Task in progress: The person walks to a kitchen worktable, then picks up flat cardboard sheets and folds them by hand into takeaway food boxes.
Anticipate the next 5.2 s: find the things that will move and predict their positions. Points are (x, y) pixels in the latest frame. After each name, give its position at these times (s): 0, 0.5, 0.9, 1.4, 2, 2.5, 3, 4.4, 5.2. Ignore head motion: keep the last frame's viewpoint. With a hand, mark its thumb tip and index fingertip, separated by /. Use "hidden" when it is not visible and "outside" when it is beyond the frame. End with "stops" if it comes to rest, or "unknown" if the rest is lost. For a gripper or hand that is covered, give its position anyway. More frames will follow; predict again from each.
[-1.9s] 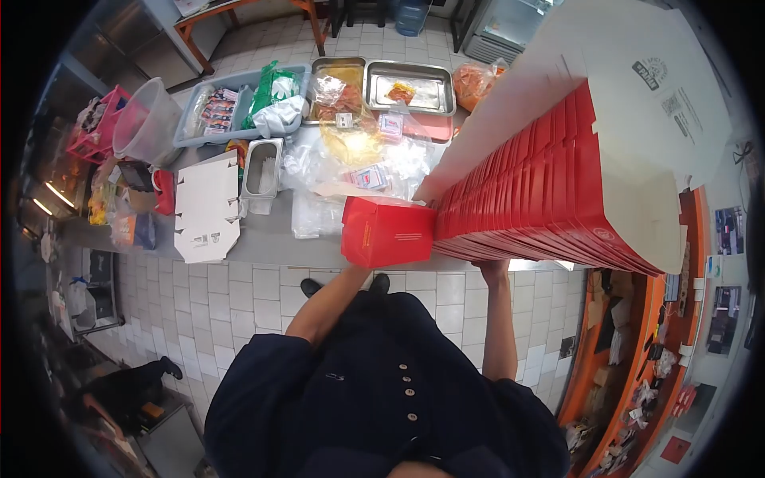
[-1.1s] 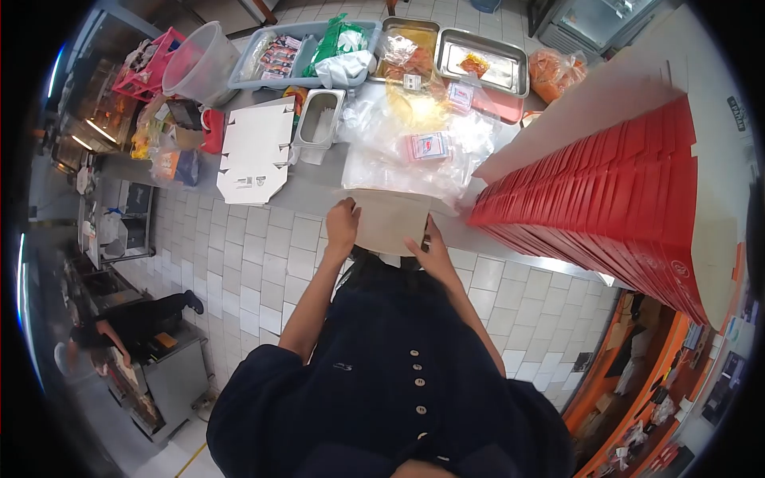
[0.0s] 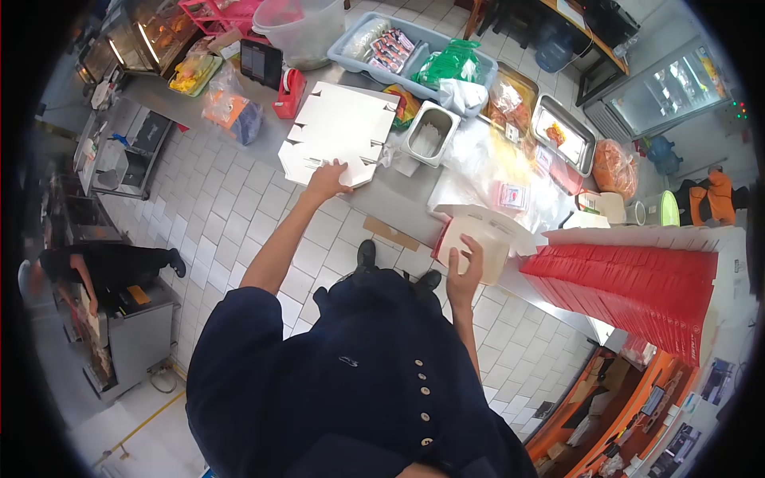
red and white cardboard takeaway box: (338, 135) (343, 140) (323, 182) (304, 152) (318, 152) (329, 157) (313, 126) (288, 138) (271, 134)
left hand: (350, 189)/(344, 161) (345, 227)/(350, 193) (284, 169)/(306, 141) (305, 159)/(299, 130) (309, 193)/(300, 153) (314, 191)/(311, 165) (305, 208)/(310, 185) (244, 144)/(233, 128) (296, 169)/(282, 150)
right hand: (457, 249)/(467, 236) (356, 179)/(364, 165) (405, 213)/(400, 203) (304, 192)/(328, 148) (348, 145)/(336, 142) (361, 155)/(349, 155) (400, 139)/(409, 125) (358, 162)/(368, 151) (343, 133)/(340, 133)

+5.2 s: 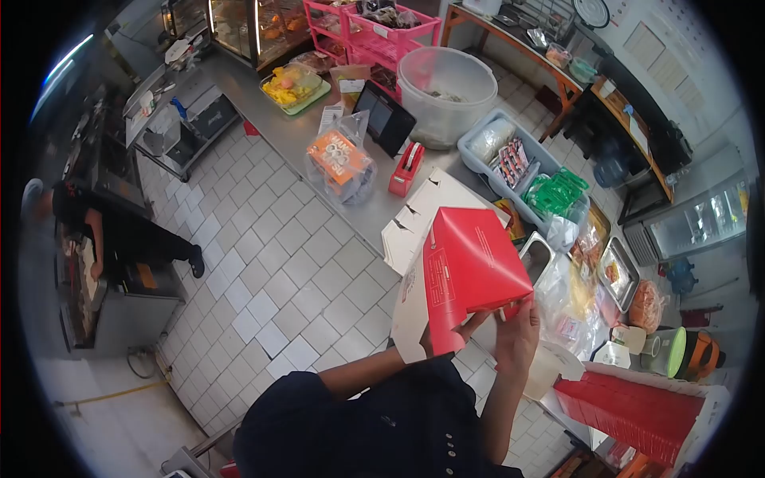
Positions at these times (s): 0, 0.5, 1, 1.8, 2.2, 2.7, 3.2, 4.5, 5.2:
red and white cardboard takeaway box: (469, 272) (478, 289) (520, 329) (583, 467) (572, 440) (575, 428) (556, 398) (554, 392) (556, 407)
red and white cardboard takeaway box: (424, 215) (424, 215) (424, 215) (424, 215) (424, 215) (424, 215) (424, 215) (424, 215) (476, 280)
left hand: (486, 320)/(487, 303) (494, 329)/(495, 314) (502, 371)/(525, 353) (553, 456)/(581, 431) (518, 447)/(547, 398) (531, 428)/(551, 381) (510, 398)/(531, 362) (525, 379)/(537, 359) (453, 292)/(450, 281)
right hand: (532, 299)/(523, 293) (512, 315)/(511, 297) (550, 323)/(538, 311) (554, 465)/(569, 454) (575, 450)/(584, 433) (555, 445)/(583, 407) (535, 409)/(565, 381) (554, 385)/(562, 376) (532, 435)/(534, 428)

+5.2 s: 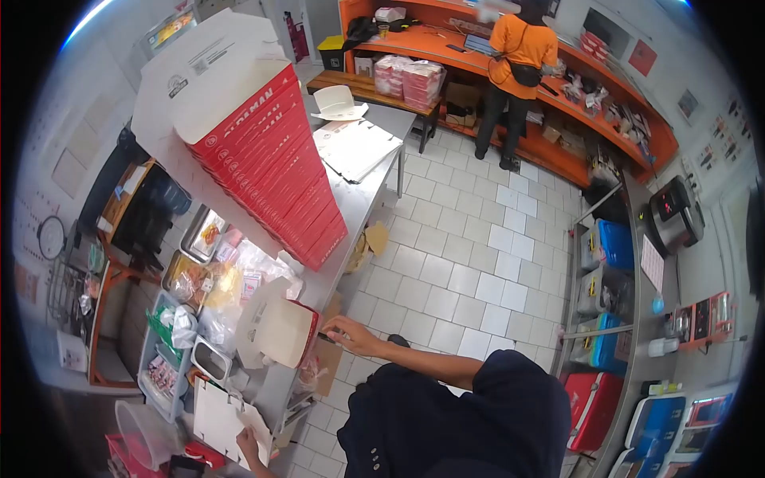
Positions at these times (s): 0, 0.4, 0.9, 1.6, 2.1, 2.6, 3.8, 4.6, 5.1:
red and white cardboard takeaway box: (229, 424) (223, 443) (232, 423) (203, 400) (198, 386) (200, 386) (201, 397) (213, 388) (228, 382)
left hand: (254, 428)/(251, 426) (237, 420)/(229, 417) (206, 434)/(189, 430) (237, 433)/(211, 430) (221, 444)/(200, 438) (227, 430)/(212, 428) (218, 424)/(193, 416) (230, 420)/(193, 414) (208, 439)/(176, 433)
right hand: (330, 335)/(326, 330) (279, 451)/(234, 414) (256, 400)/(247, 388) (218, 431)/(190, 398) (199, 407)/(196, 413) (202, 402)/(200, 414) (203, 380)/(202, 369) (200, 392)/(196, 365) (235, 356)/(227, 339)

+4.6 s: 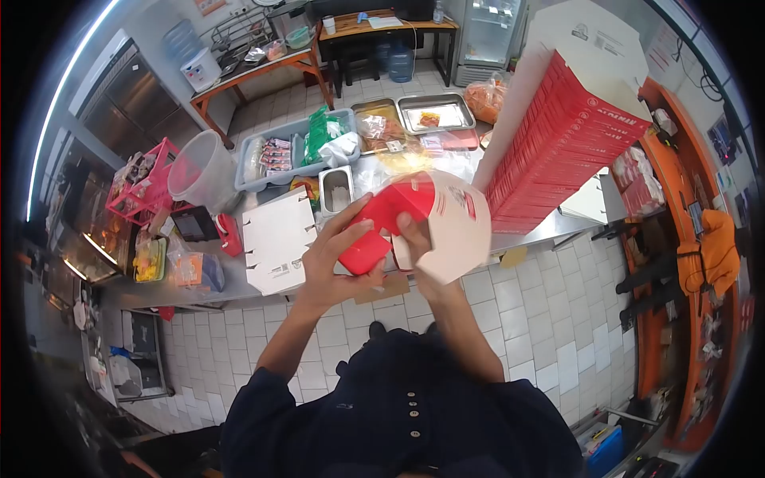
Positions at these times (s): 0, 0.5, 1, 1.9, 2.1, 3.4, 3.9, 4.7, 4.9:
red and white cardboard takeaway box: (404, 223) (339, 236) (328, 229) (423, 210) (423, 183) (588, 249) (446, 268) (420, 231) (424, 227)
left hand: (383, 260)/(377, 222) (340, 249)/(302, 209) (330, 247)/(305, 228) (390, 236)/(383, 217) (382, 229)/(381, 216) (392, 261)/(386, 216) (411, 314)/(397, 267) (410, 272)/(390, 235) (408, 270)/(392, 235)
right hand: (400, 215)/(411, 193) (424, 221)/(420, 202) (413, 226)/(412, 207) (426, 211)/(429, 222) (403, 211)/(402, 208) (469, 261)/(479, 246) (507, 250)/(501, 238) (456, 259)/(451, 215) (452, 257)/(448, 218)

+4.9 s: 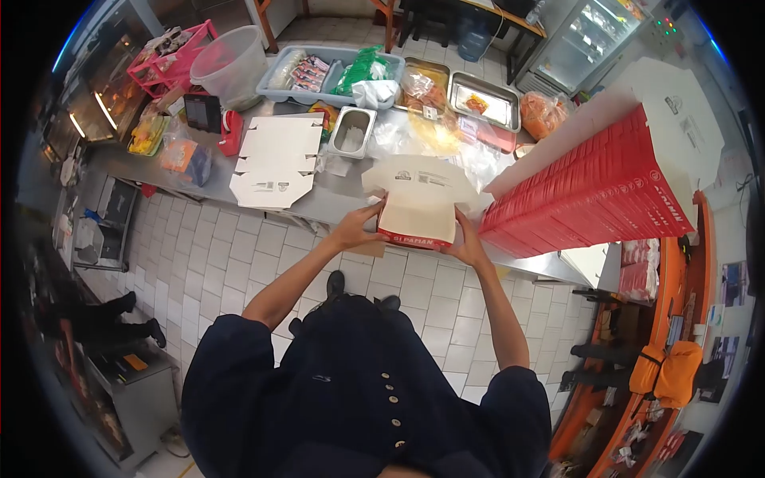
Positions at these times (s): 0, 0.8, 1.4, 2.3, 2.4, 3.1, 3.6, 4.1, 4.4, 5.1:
red and white cardboard takeaway box: (420, 209) (409, 213) (382, 208) stops
red and white cardboard takeaway box: (277, 161) (277, 161) (265, 162) (226, 182) (222, 199) (221, 165) (233, 177) (228, 172) (156, 191) (150, 182)
left hand: (387, 241)/(386, 199) (381, 236)/(380, 225) (310, 194)/(295, 172) (226, 176)/(206, 153) (223, 179)/(217, 150) (311, 225)/(299, 190) (315, 227)/(306, 189) (311, 222)/(302, 174) (285, 241)/(287, 207) (258, 230)/(258, 207)
right hand: (436, 248)/(450, 208) (439, 245)/(440, 230) (450, 232)/(459, 217) (341, 220)/(347, 203) (354, 227)/(356, 207) (341, 221)/(329, 177) (348, 178)/(335, 176) (346, 181)/(326, 182) (338, 178)/(321, 178) (335, 146)/(336, 139)

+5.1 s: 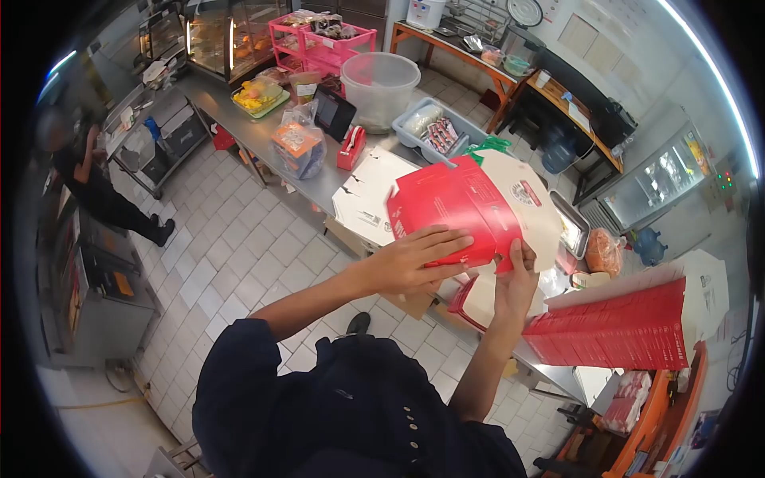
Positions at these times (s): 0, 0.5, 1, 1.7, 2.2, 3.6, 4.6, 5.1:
red and white cardboard takeaway box: (469, 215) (481, 249) (470, 251) (448, 273) (501, 242) (540, 270) (509, 317) (506, 301)
left hand: (438, 278)/(468, 266) (455, 270)/(468, 231) (440, 225)/(430, 185) (462, 282)/(466, 262) (496, 270)/(494, 256) (512, 293)/(529, 262) (477, 338)/(484, 286) (474, 319)/(486, 279)
right hand: (516, 242)/(515, 236) (490, 247)/(497, 236) (510, 258)/(523, 253) (498, 292)/(498, 282) (539, 275)/(537, 278) (545, 284)/(527, 283) (525, 346)/(539, 331) (500, 336)/(528, 308)

